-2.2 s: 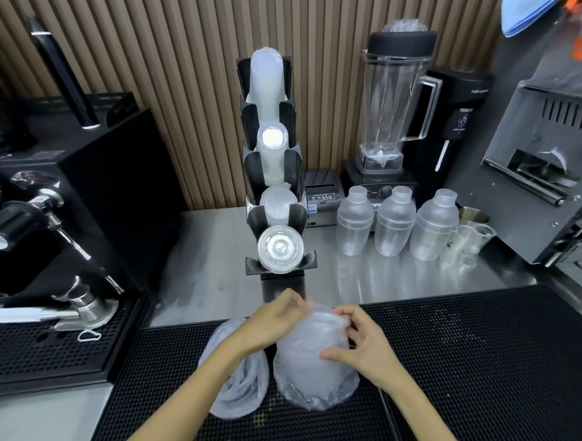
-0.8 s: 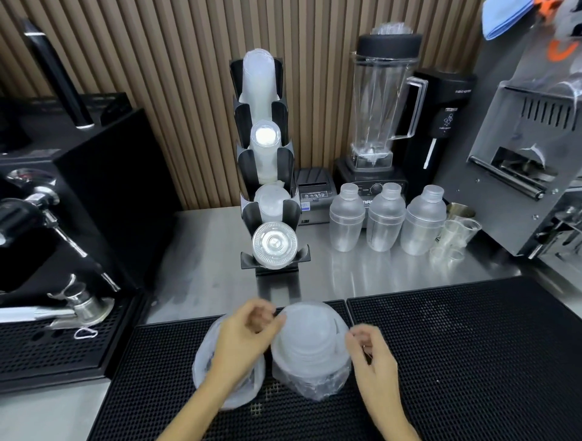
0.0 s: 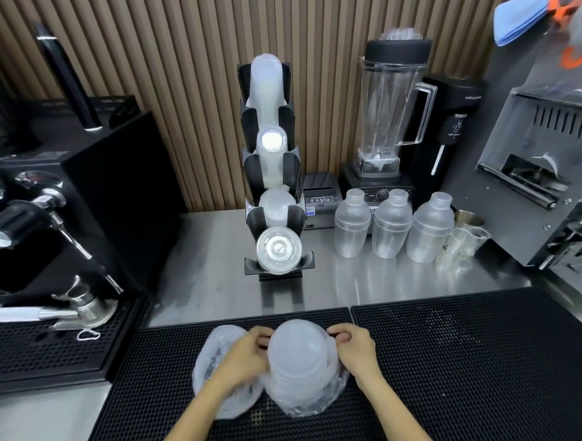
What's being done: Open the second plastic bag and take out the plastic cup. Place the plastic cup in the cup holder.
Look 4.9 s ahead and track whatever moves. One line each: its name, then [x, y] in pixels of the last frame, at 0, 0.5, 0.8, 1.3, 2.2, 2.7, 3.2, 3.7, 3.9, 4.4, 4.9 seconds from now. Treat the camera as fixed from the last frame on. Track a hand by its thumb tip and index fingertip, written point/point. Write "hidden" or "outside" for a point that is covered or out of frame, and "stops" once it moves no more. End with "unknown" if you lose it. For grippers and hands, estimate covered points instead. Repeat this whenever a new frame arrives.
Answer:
clear plastic sleeve bag: [306, 386] [300, 405] [298, 380] [281, 382] [298, 332] [298, 332] [298, 332] [298, 332] [298, 332] [295, 375] [290, 377]
stack of translucent plastic cups: [298, 349] [298, 355] [288, 333] [298, 329] [283, 182] [284, 193] [283, 199] [285, 203] [285, 201] [278, 201] [278, 201]
left hand: [270, 355]/[277, 332] [316, 389]/[300, 329] [319, 375]/[277, 322] [320, 349]/[304, 291] [282, 213]/[285, 161] [282, 205]/[284, 172] [291, 211]/[269, 174] [280, 207]/[276, 184] [275, 194]/[277, 183] [303, 366]/[307, 313] [303, 359]/[315, 309]
right hand: [341, 339]/[325, 333] [276, 408]/[320, 333] [275, 372]/[307, 300] [270, 375]/[304, 317] [306, 251]/[338, 215] [296, 240]/[319, 211] [299, 248]/[316, 220] [299, 256]/[315, 226] [294, 258]/[305, 227] [313, 342]/[308, 310] [307, 375]/[306, 318]

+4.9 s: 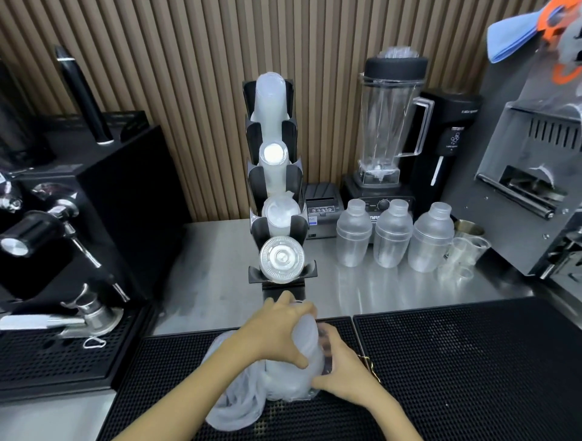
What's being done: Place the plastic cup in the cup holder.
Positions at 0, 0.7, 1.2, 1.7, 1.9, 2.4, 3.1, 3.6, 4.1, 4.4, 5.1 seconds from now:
clear plastic sleeve bag: [293, 384] [299, 355] [299, 355] [299, 355] [299, 355] [299, 355] [299, 355] [299, 379] [296, 380] [291, 379] [300, 339]
stack of translucent plastic cups: [300, 338] [288, 192] [286, 206] [287, 208] [286, 208] [285, 209] [279, 208] [279, 208] [279, 208] [279, 208] hidden
stack of translucent plastic cups: hidden [295, 349] [295, 349] [295, 349] [295, 349] [295, 349] [295, 349] [303, 355] [294, 346] [288, 340] [285, 199]
left hand: [306, 366]/[317, 316] [307, 201]/[293, 178] [296, 216]/[285, 183] [292, 218]/[294, 192] [288, 221]/[298, 199] [281, 213]/[278, 189] [293, 246]/[303, 240] [300, 384]/[308, 326] [301, 374]/[301, 323] [296, 361]/[292, 316] [290, 228]/[297, 173]
right hand: [309, 383]/[309, 326] [313, 319]/[321, 287] [310, 308]/[314, 280] [317, 309]/[319, 286] [318, 309]/[319, 287] [330, 312]/[330, 293] [332, 330]/[322, 317] [317, 332]/[307, 328] [315, 334]/[308, 324] [313, 340]/[307, 327] [320, 305]/[315, 298]

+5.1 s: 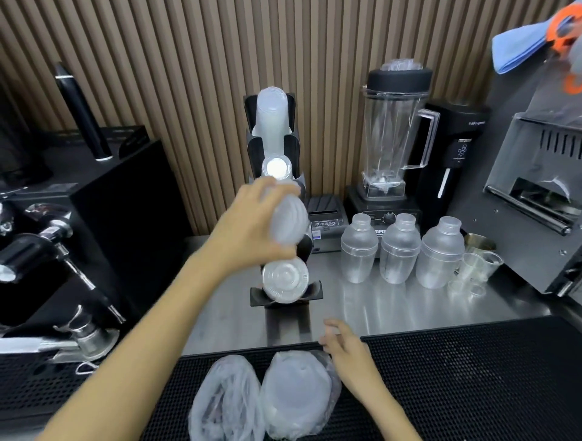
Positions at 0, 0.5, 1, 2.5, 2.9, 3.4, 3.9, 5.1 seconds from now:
clear plastic sleeve bag: [300, 400] [300, 400] [300, 400] [303, 420] [304, 424] [305, 426] [309, 425] [316, 413]
left hand: [292, 250]/[299, 192] [281, 244]/[303, 210] [282, 233]/[310, 207] [310, 412]/[296, 348] [312, 415]/[301, 356] [317, 411]/[307, 355] [326, 408]/[307, 355] [330, 412]/[304, 360]
right hand: [325, 330]/[319, 321] [337, 298]/[334, 290] [345, 298]/[338, 291] [323, 379]/[311, 365] [313, 378]/[304, 356] [318, 373]/[304, 366] [314, 362]/[315, 350] [316, 354]/[311, 344]

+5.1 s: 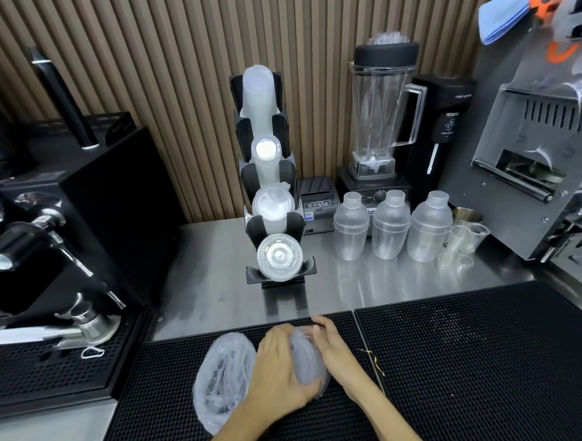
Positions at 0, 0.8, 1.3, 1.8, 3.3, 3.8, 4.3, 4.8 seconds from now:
clear plastic sleeve bag: [314, 377] [295, 356] [295, 356] [295, 356] [299, 366] [294, 364] [295, 366] [300, 392]
stack of translucent plastic cups: [305, 358] [263, 240] [285, 195] [281, 204] [273, 201] stops
left hand: [327, 377]/[301, 332] [298, 261]/[265, 199] [291, 220]/[287, 179] [283, 226]/[284, 179] [295, 396]/[294, 384] [289, 397]/[283, 412] [268, 370]/[269, 362] [284, 351]/[292, 355]
right hand: [312, 326]/[307, 318] [299, 343]/[317, 302] [314, 317]/[329, 291] [328, 315]/[335, 296] [317, 381]/[320, 379] [273, 383]/[288, 329] [269, 378]/[282, 332] [284, 389]/[288, 348]

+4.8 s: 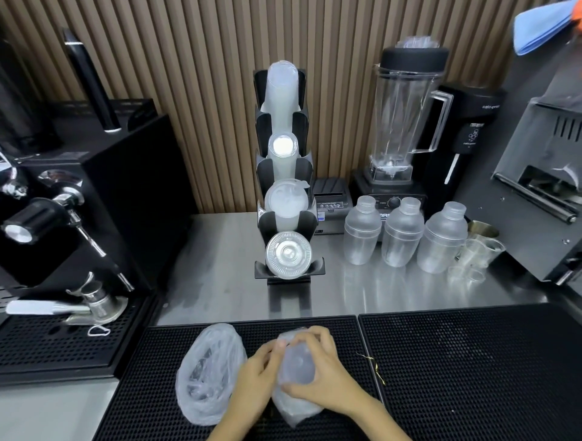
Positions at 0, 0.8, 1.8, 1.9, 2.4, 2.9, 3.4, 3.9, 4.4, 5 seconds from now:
clear plastic sleeve bag: [297, 391] [294, 392] [303, 362] stops
stack of translucent plastic cups: [296, 364] [299, 367] [282, 184] [279, 185] [275, 195] [277, 195] stops
left hand: [286, 348]/[293, 353] [274, 377]/[295, 328] [286, 267]/[280, 265] [277, 254]/[272, 256] [273, 254]/[271, 261] [270, 257]/[270, 263] [269, 256]/[271, 261] [269, 261]/[272, 263] [277, 263]/[279, 265] [276, 256]/[277, 257]
right hand: [283, 386]/[289, 345] [273, 388]/[289, 339] [287, 210]/[273, 161] [284, 209]/[269, 164] [283, 217]/[267, 169] [286, 217]/[269, 178] [278, 217]/[285, 176] [291, 215]/[275, 177] [275, 226]/[295, 181] [285, 226]/[273, 179]

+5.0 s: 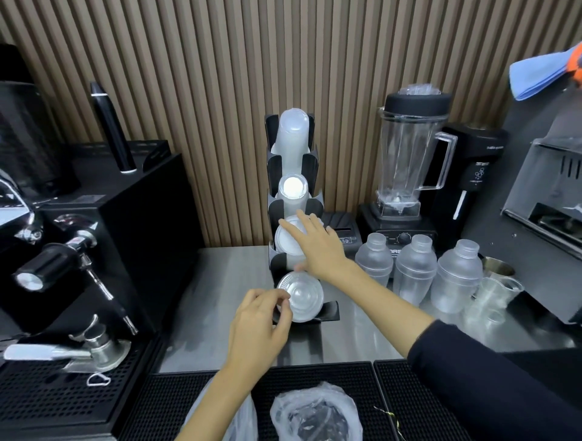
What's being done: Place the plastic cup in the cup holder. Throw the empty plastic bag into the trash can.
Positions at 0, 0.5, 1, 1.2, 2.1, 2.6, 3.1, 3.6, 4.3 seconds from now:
clear plastic sleeve bag: [316, 415] [316, 415] [321, 433] [322, 433] [326, 423] [302, 430] [318, 405] [329, 337] outside
crumpled clear plastic bag: [226, 414] [226, 414] [226, 414] [226, 414] [312, 425] [295, 424] [323, 408] [335, 346] outside
gold twist tie: [391, 417] [381, 406] [380, 418] [372, 398] hidden hidden hidden hidden hidden
left hand: [289, 302]/[290, 302] [282, 389]/[287, 383] [300, 411]/[301, 389] [300, 417]/[301, 396] outside/[328, 420] outside [318, 385]/[312, 372] [324, 332]/[328, 312] outside
right hand: [296, 266]/[284, 219] [380, 412]/[372, 389] [388, 414]/[385, 410] [386, 406]/[376, 405] [345, 395]/[337, 392] [313, 440]/outside [334, 432]/[321, 419] [327, 378]/[326, 306] outside

